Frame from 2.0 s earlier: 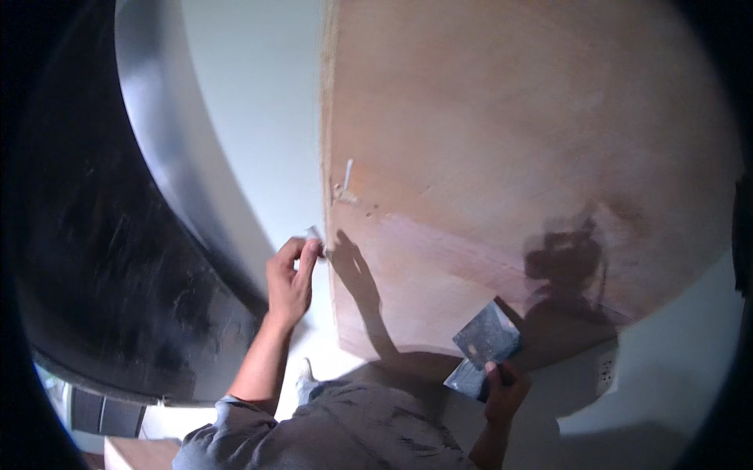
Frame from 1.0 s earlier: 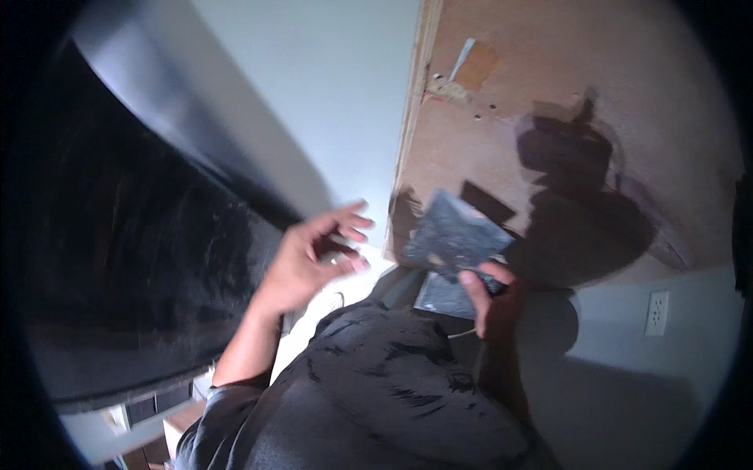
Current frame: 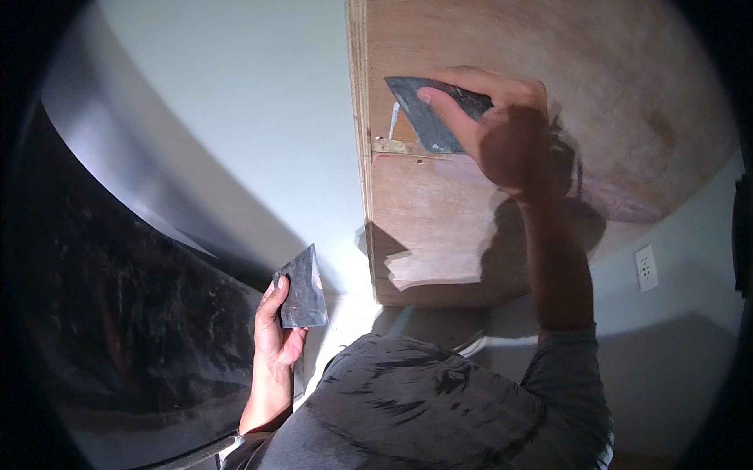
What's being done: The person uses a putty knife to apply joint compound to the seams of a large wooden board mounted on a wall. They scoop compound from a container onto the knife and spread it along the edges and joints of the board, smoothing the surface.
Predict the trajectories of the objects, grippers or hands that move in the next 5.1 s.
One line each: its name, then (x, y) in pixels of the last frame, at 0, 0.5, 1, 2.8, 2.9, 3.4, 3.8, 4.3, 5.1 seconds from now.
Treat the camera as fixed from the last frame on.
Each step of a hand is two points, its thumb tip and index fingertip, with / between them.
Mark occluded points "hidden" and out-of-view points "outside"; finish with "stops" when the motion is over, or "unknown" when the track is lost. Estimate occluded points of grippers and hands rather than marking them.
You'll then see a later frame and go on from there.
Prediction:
square metal scraper blade: (302, 289) (313, 284) (296, 295) (499, 281) (498, 279) (506, 278) (506, 282) (508, 287) (535, 296)
putty knife with black grip: (435, 114) (435, 78) (415, 91) (491, 330) (490, 331) (499, 333) (499, 339) (499, 342) (517, 365)
thin white tape strip: (394, 120) (394, 120) (394, 120) hidden hidden hidden (333, 260) (314, 222) hidden
left hand: (277, 278)/(294, 270) (289, 269)/(306, 261) (269, 282)/(285, 271) (378, 185)/(397, 159) (377, 185)/(396, 161) (347, 269)/(348, 264) (329, 259)/(331, 249) (316, 226)/(312, 196) (376, 250)/(385, 236)
right hand: (430, 99)/(434, 78) (418, 61)/(401, 44) (401, 71)/(385, 54) (501, 301)/(503, 309) (500, 301)/(503, 309) (505, 300)/(508, 308) (502, 302)/(509, 314) (504, 308)/(513, 317) (529, 322)/(534, 338)

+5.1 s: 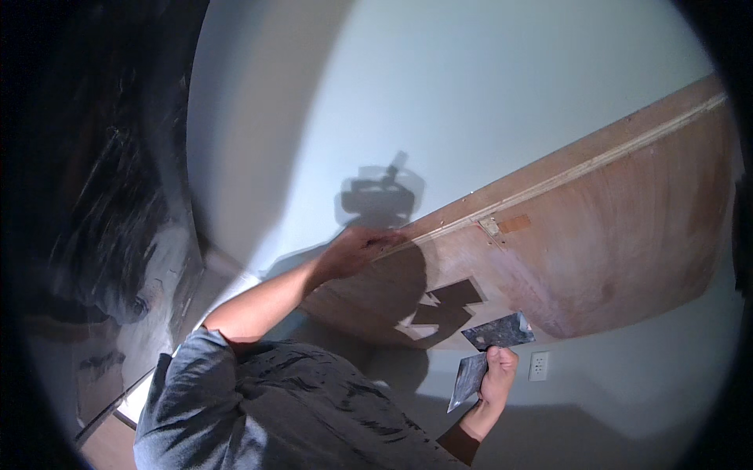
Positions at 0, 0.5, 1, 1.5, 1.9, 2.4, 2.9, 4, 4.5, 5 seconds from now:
square metal scraper blade: (499, 331) (468, 312) (369, 264) (294, 270) (306, 256) (303, 257) (298, 260) (307, 244) (304, 242) (286, 233)
putty knife with black grip: (468, 380) (440, 368) (450, 329) (463, 225) (457, 207) (447, 217) (431, 198) (451, 222) (394, 257) (483, 205)
left hand: (394, 245)/(400, 238) (407, 321)/(410, 309) (352, 260)/(363, 264) (274, 254)/(287, 257) (292, 235)/(310, 241) (286, 233)/(303, 240) (284, 234)/(299, 243) (292, 219)/(304, 227) (287, 220)/(299, 229) (269, 205)/(287, 216)
right hand: (491, 347)/(485, 363) (459, 331)/(457, 351) (463, 315)/(456, 309) (465, 227)/(477, 237) (451, 209)/(466, 215) (444, 221)/(444, 234) (432, 205)/(432, 217) (448, 223)/(452, 238) (386, 259)/(394, 267) (474, 216)/(474, 236)

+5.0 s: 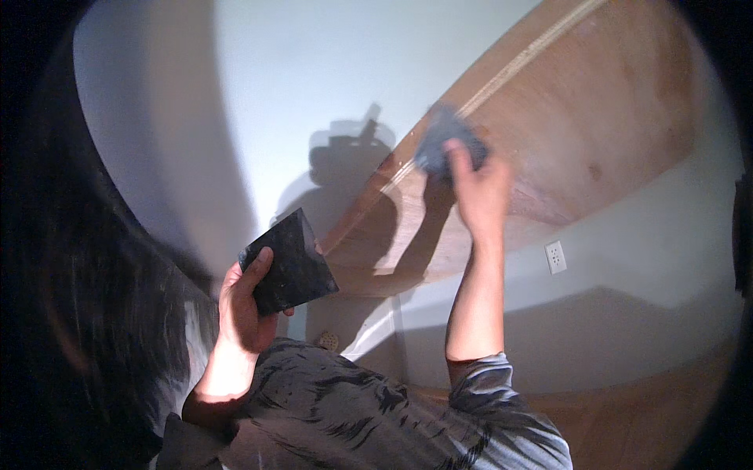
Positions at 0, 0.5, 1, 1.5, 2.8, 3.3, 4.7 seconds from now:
square metal scraper blade: (288, 263) (334, 274) (402, 274) (455, 308) (316, 289) (307, 277) (315, 294)
putty knife with black grip: (448, 145) (422, 302) (446, 315) (501, 290) (469, 231) (458, 203) (444, 239)
left hand: (261, 249)/(280, 248) (314, 267)/(330, 257) (392, 269)/(384, 243) (454, 300)/(447, 278) (305, 286)/(329, 282) (296, 279)/(322, 273) (306, 298)/(338, 294)
right hand: (445, 159)/(451, 175) (412, 315)/(416, 285) (451, 317)/(451, 294) (510, 294)/(508, 275) (464, 240)/(465, 236) (437, 212)/(467, 207) (434, 249)/(450, 235)

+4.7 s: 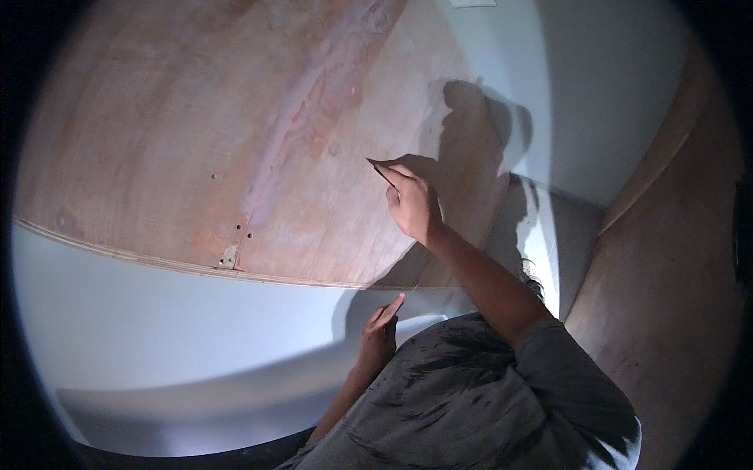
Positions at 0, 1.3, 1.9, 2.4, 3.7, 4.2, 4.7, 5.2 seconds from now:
square metal scraper blade: (391, 314) (381, 284) (347, 270) (352, 284) (347, 302) (336, 312) (337, 321) (337, 319)
putty knife with black grip: (384, 174) (365, 200) (392, 279) (389, 284) (388, 297) (388, 261) (379, 174) (361, 181)
left hand: (393, 320)/(401, 295) (383, 294)/(379, 279) (336, 280)/(340, 264) (354, 298)/(357, 287) (348, 312)/(332, 301) (340, 315)/(325, 297) (338, 325)/(321, 307) (339, 323)/(324, 306)
right hand: (391, 187)/(382, 165) (377, 212)/(362, 187) (387, 289)/(376, 270) (391, 282)/(377, 266) (390, 279)/(386, 272) (390, 255)/(391, 253) (381, 180)/(382, 168) (361, 201)/(365, 168)

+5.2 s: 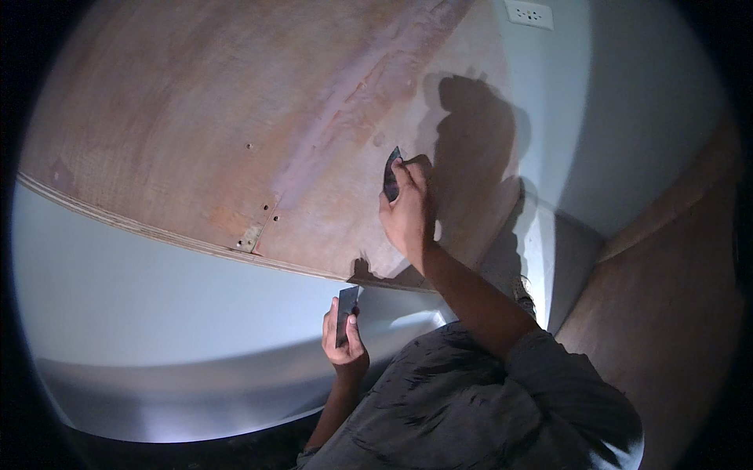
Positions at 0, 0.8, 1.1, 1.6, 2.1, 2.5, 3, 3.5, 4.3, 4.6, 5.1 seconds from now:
square metal scraper blade: (347, 314) (407, 249) (482, 192) (560, 283) outside outside outside hidden hidden hidden hidden
putty knife with black grip: (392, 175) (451, 191) (544, 165) (605, 351) hidden hidden hidden hidden hidden hidden hidden
left hand: (349, 318)/(335, 299) (407, 252)/(406, 240) (477, 185)/(482, 182) (565, 288)/(578, 269) outside outside outside unknown
right hand: (389, 195)/(399, 162) (456, 203)/(448, 183) (538, 177)/(546, 147) (592, 363)/(626, 337) unknown

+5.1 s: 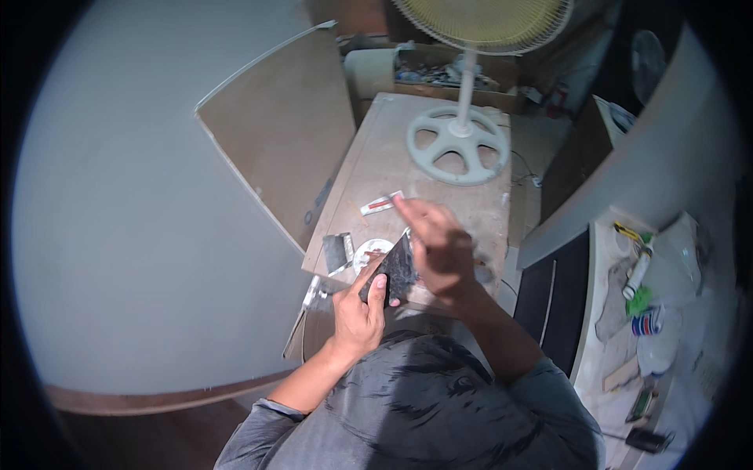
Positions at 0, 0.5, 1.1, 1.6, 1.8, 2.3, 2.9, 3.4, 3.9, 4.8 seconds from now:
square metal scraper blade: (393, 270) (330, 258) (352, 290) (342, 269) (288, 256) (308, 290) (285, 270) (292, 294) (281, 291) (343, 251)
putty knife with black grip: (406, 216) (344, 296) (389, 228) (380, 269) (394, 250) (367, 224) (370, 276) (327, 272) (412, 311) (407, 328)
left hand: (382, 277)/(378, 254) (342, 273)/(344, 282) (349, 255)/(364, 281) (328, 248)/(340, 272) (291, 254)/(297, 266) (294, 268)/(313, 286) (270, 263)/(283, 266) (285, 290)/(290, 294) (276, 297)/(279, 292) (343, 267)/(334, 236)
right hand: (418, 231)/(403, 200) (359, 295)/(327, 278) (393, 228)/(380, 221) (377, 266)/(368, 249) (398, 252)/(389, 238) (369, 233)/(364, 223) (368, 285)/(366, 270) (329, 282)/(329, 269) (414, 313)/(416, 312) (411, 325)/(414, 313)

